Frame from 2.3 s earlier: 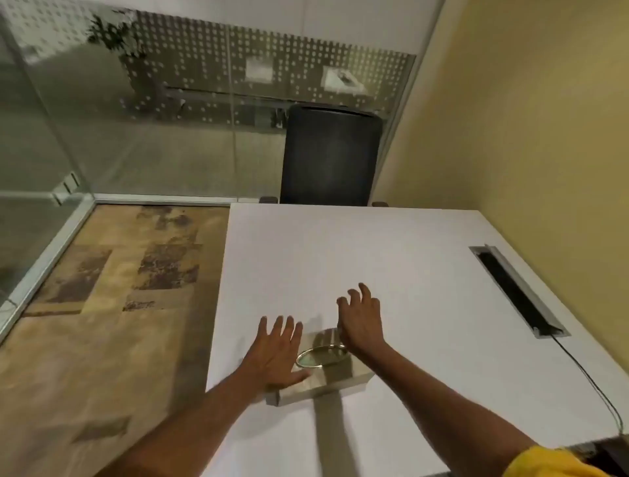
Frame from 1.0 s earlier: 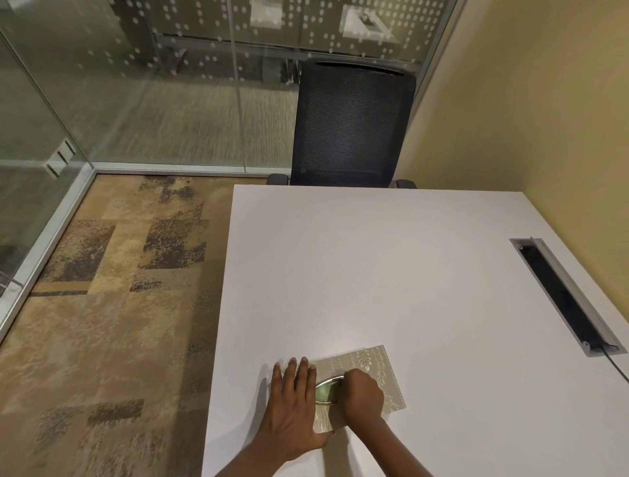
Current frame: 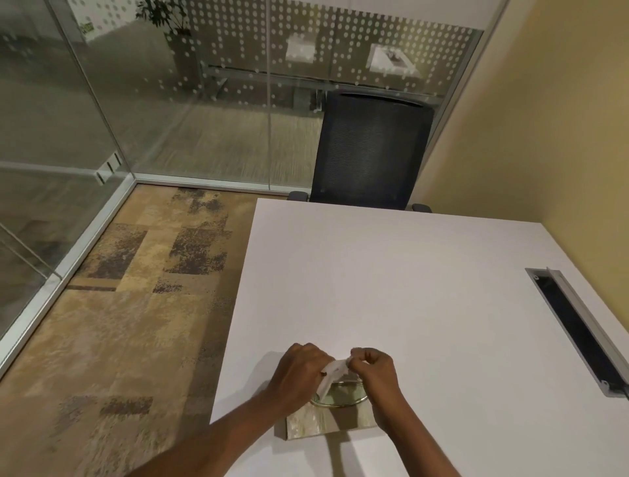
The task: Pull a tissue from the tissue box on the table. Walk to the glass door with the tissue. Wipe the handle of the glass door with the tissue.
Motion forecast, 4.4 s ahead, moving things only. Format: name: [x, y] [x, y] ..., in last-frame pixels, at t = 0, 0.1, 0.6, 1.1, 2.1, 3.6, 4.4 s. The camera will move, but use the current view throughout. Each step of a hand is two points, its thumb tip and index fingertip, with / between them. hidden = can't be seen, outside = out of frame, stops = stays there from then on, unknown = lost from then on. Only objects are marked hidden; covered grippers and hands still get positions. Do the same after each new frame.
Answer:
white paper tissue: [333, 374] [327, 372] [242, 367] outside hidden hidden hidden
left hand: [323, 373]/[332, 370] [314, 377]/[326, 367] [243, 362]/[229, 380] outside unknown
right hand: [347, 365]/[351, 368] [344, 358]/[345, 362] [238, 381]/[247, 372] outside unknown

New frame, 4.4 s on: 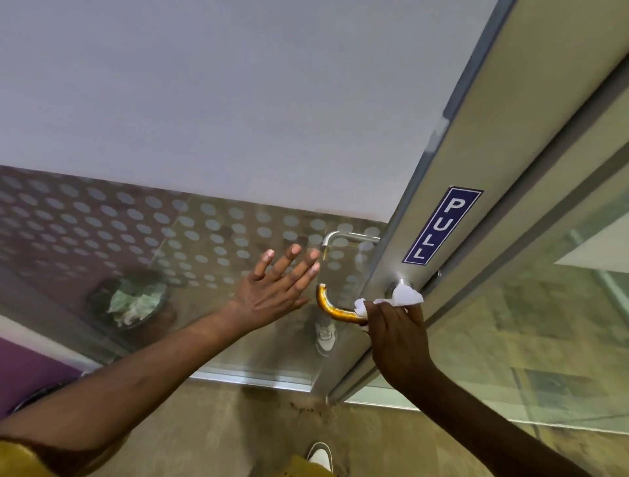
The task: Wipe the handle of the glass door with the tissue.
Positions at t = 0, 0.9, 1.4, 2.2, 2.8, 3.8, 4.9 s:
white paper tissue: [391, 300] [338, 294] [306, 319] [312, 285] [427, 324] [350, 319] [370, 312]
left hand: [309, 288]/[312, 257] [289, 272]/[306, 253] [286, 272]/[301, 250] [287, 276]/[300, 248] [290, 278]/[300, 250] stops
right hand: [367, 313]/[367, 300] [321, 297]/[325, 296] [302, 302]/[300, 309] [320, 283]/[314, 268] [450, 327]/[447, 314] [330, 331]/[339, 303] [387, 335]/[380, 307]

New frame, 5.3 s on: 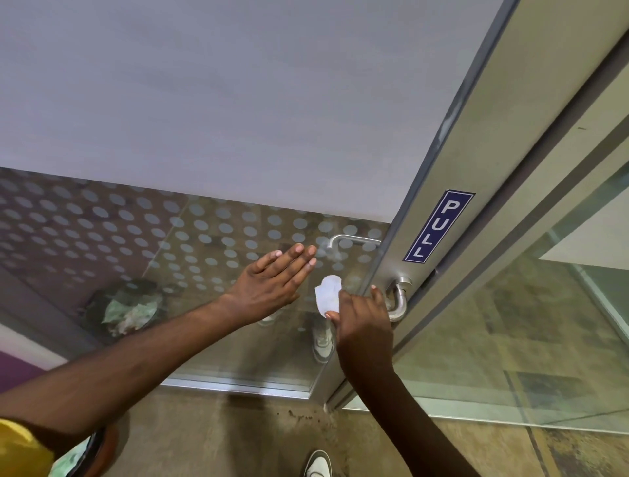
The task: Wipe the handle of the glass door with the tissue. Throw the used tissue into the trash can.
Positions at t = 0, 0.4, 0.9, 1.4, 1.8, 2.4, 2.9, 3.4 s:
white paper tissue: [329, 296] [326, 283] [366, 315] [393, 310] [324, 324] outside outside outside
left hand: [301, 281]/[310, 251] [303, 283]/[310, 253] [299, 284]/[308, 254] [297, 282]/[310, 254] [243, 299]/[252, 254] outside outside outside
right hand: [332, 311]/[346, 297] [328, 313]/[332, 310] [382, 320]/[378, 309] [413, 306]/[402, 293] [331, 327]/[309, 330] outside outside outside

